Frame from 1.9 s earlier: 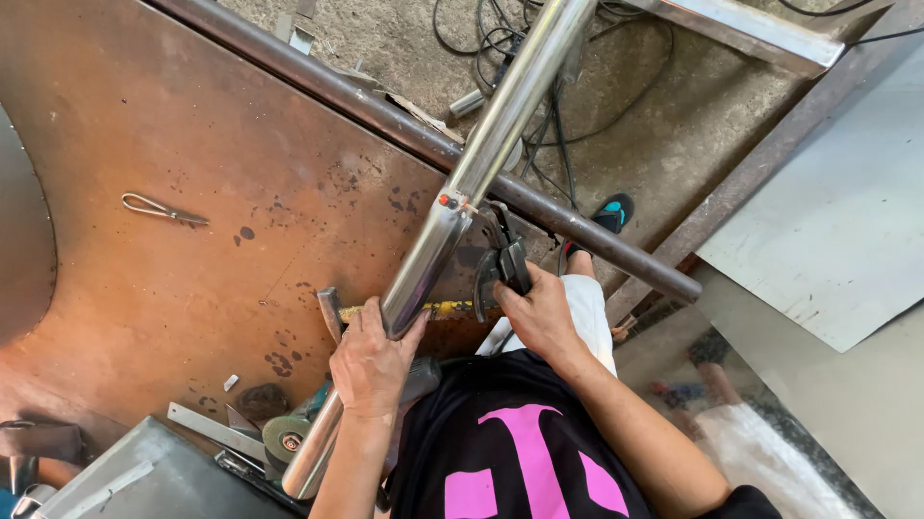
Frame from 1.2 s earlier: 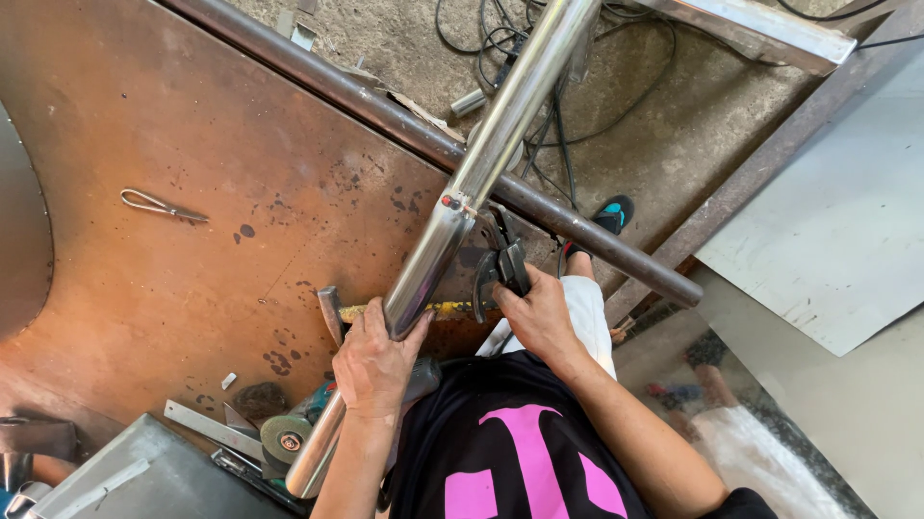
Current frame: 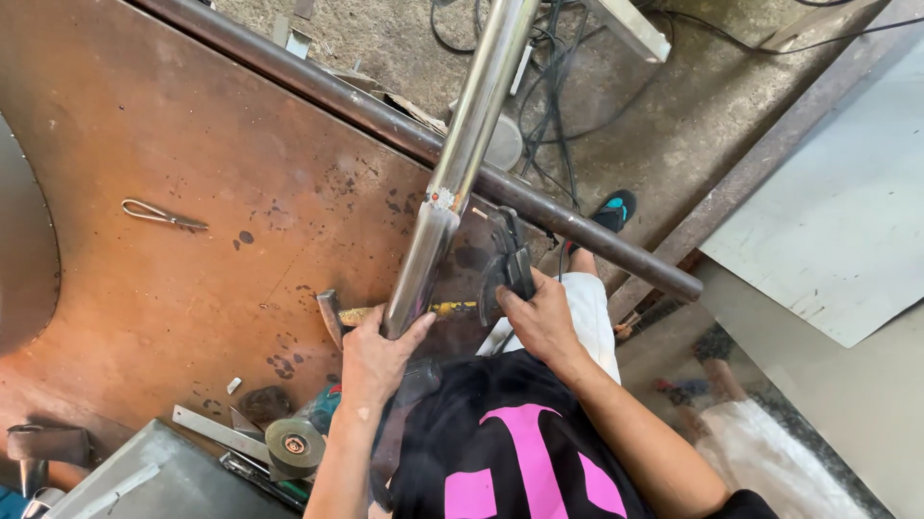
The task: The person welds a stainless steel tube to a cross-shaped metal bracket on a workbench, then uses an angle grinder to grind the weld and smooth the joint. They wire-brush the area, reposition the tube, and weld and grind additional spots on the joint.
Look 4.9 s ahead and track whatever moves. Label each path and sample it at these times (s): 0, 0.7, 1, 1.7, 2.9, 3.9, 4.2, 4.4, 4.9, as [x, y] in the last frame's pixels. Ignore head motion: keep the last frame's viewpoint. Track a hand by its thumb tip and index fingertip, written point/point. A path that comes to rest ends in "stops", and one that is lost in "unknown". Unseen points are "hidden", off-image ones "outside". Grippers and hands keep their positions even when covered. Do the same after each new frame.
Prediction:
stainless steel tube with cross-shaped base: [442, 203] [450, 204] [442, 202] [440, 194] [400, 186] [405, 196] [396, 195] stops
black welding electrode holder: [515, 265] [522, 265] [533, 270] [723, 226] [618, 258] stops
yellow-handled hammer: [433, 308] [433, 308] [433, 308] [433, 308] [416, 328] [474, 258] [486, 276] [470, 253] [455, 253]
left hand: [429, 320]/[402, 308] [430, 319]/[394, 306] [418, 317]/[405, 320] [402, 302]/[406, 318] [372, 270]/[367, 292] [363, 269]/[383, 296] [363, 301]/[376, 287] [362, 298]/[376, 294] [361, 294]/[379, 297]
right hand: [501, 289]/[501, 292] [506, 288]/[509, 295] [515, 296]/[518, 304] [673, 247]/[671, 251] [448, 328]/[456, 313] [500, 305]/[519, 307] [508, 322]/[524, 319] [493, 297]/[511, 297] [480, 296]/[497, 292]

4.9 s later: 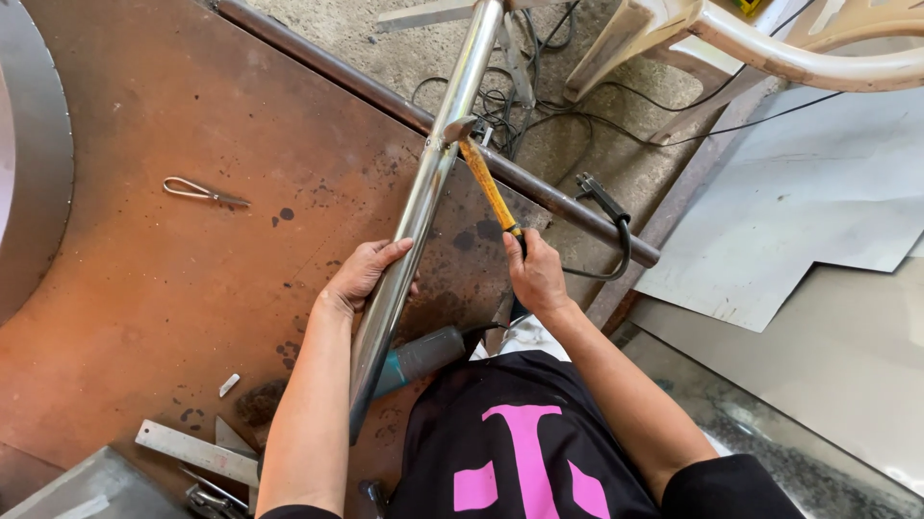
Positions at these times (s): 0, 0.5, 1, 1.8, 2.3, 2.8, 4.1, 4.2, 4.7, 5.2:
yellow-handled hammer: [491, 190] [508, 253] [502, 178] [486, 166] [492, 162] [491, 160] [497, 163] [497, 160] [495, 165] [456, 267]
left hand: [406, 240]/[413, 258] [396, 227]/[414, 251] [422, 260]/[411, 252] [416, 244]/[427, 247] [412, 244]/[435, 249] [410, 242]/[436, 246] [436, 264]/[408, 257] [436, 263]/[406, 255] [431, 270]/[398, 256] [391, 263]/[366, 245]
right hand: [507, 238]/[517, 241] [531, 291]/[541, 286] [503, 233]/[521, 240] [487, 222]/[507, 228] [489, 221]/[508, 226] [488, 220]/[508, 224] [506, 225]/[528, 232] [506, 224]/[528, 231] [506, 224]/[529, 230] [501, 289]/[520, 279]

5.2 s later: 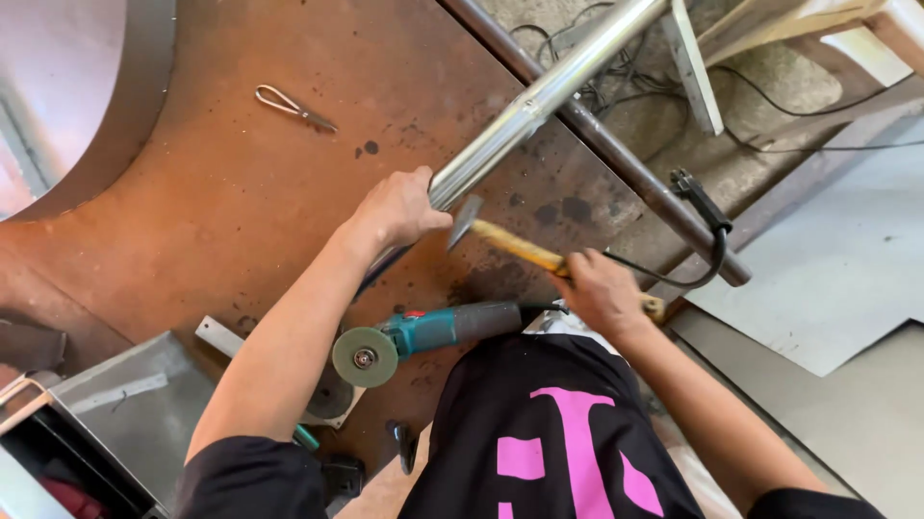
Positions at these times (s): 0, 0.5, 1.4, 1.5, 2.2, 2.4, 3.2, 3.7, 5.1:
stainless steel tube with cross-shaped base: [528, 111] [541, 114] [458, 195] [463, 197] [501, 92] [459, 5] [200, 131] [230, 106] [538, 166]
yellow-handled hammer: [534, 255] [350, 407] stops
teal angle grinder: [430, 330] [408, 328] [684, 336] [685, 338] [706, 308] [708, 293] [738, 261] [719, 273] [738, 312]
left hand: [446, 219]/[423, 192] [450, 232]/[425, 197] [417, 303]/[387, 278] [431, 309]/[399, 286] [493, 263]/[476, 235] [477, 235]/[461, 206] [148, 63]/[228, 88] [160, 15]/[238, 47] [474, 276]/[452, 251]
right hand: [550, 276]/[573, 271] [440, 355]/[425, 316] [669, 357]/[686, 310] [670, 355]/[684, 308] [693, 329]/[702, 295] [692, 317]/[704, 286] [723, 280]/[720, 254] [711, 292]/[710, 262] [764, 334]/[729, 275]

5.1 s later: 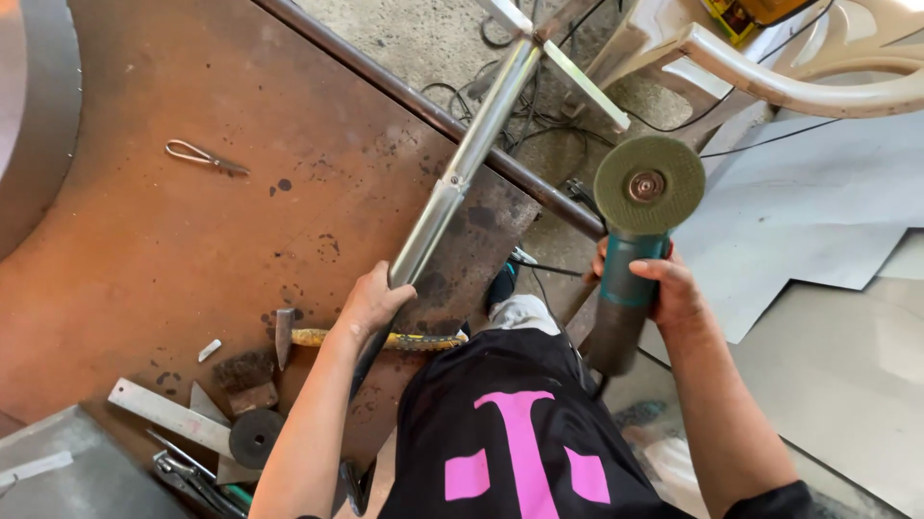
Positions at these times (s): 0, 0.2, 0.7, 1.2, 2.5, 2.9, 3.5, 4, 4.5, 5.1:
stainless steel tube with cross-shaped base: [452, 187] [450, 191] [452, 193] [441, 191] hidden [114, 117] [114, 117] [65, 146] [121, 222] [150, 211]
teal angle grinder: [631, 267] [612, 250] [581, 238] [629, 261] [611, 220] [482, 200] [450, 167] [507, 176] [389, 206] [451, 209]
left hand: [413, 292]/[392, 276] [422, 297]/[393, 277] [422, 299]/[391, 288] [400, 307]/[380, 295] unknown
right hand: [637, 264]/[607, 231] [627, 250]/[603, 218] [582, 240]/[559, 211] [631, 268]/[611, 233] [606, 216]/[588, 182] [469, 220]/[466, 162] [422, 166]/[439, 129] [483, 170]/[498, 141] [362, 216]/[376, 160] [426, 219]/[438, 163]

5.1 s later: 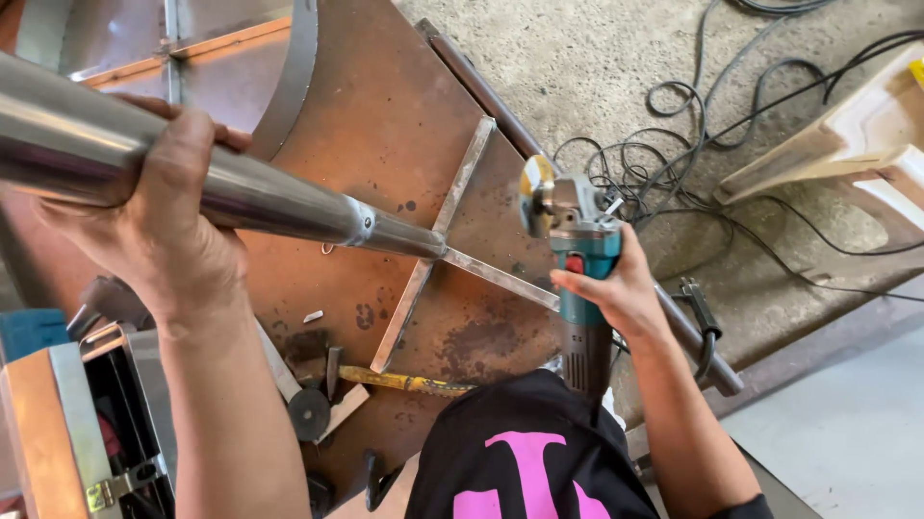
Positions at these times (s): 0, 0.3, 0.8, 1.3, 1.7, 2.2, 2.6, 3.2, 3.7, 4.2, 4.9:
stainless steel tube with cross-shaped base: [358, 222] [395, 202] [383, 208] stops
teal angle grinder: [583, 274] [590, 267] [511, 271] [492, 271] [494, 267] [496, 268] [494, 268] [489, 267] [485, 272] [484, 273] [485, 264]
left hand: [190, 142]/[136, 118] [254, 117]/[179, 75] [483, 327]/[482, 326] [489, 301]/[495, 307] [493, 299]/[496, 306] [492, 300]/[495, 307] [491, 302]/[493, 307] [492, 297]/[490, 295] [498, 295]/[481, 281] [496, 294]/[481, 284] [492, 287]/[481, 278]
right hand: [557, 277]/[586, 227] [560, 282]/[594, 228] [484, 298]/[529, 240] [464, 299]/[505, 241] [464, 296]/[503, 240] [464, 297]/[498, 238] [463, 299]/[497, 238] [458, 295]/[493, 245] [458, 303]/[488, 241] [457, 301]/[487, 245] [454, 292]/[487, 238]

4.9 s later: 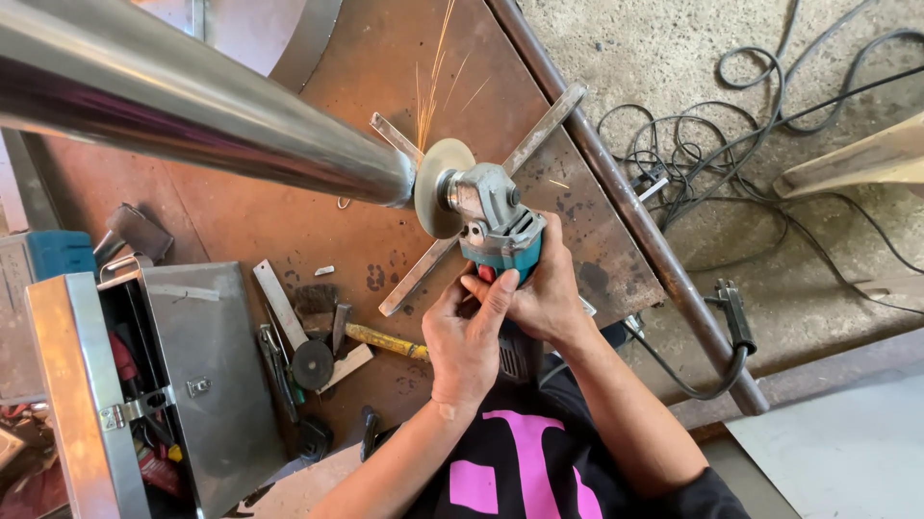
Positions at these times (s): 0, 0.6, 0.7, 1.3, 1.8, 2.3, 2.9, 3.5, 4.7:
teal angle grinder: [504, 252] [509, 250] [508, 252] [512, 247] [510, 248] [502, 277] [498, 280] [496, 280] [502, 276]
left hand: [506, 279]/[498, 265] [508, 280]/[503, 276] [508, 279]/[504, 277] [510, 274]/[505, 282] [506, 277]/[503, 282] [502, 304]/[497, 298] stops
right hand: [467, 278]/[511, 224] [468, 278]/[516, 226] [468, 278]/[517, 229] [470, 273]/[523, 221] [472, 274]/[525, 221] [467, 298]/[519, 231] stops

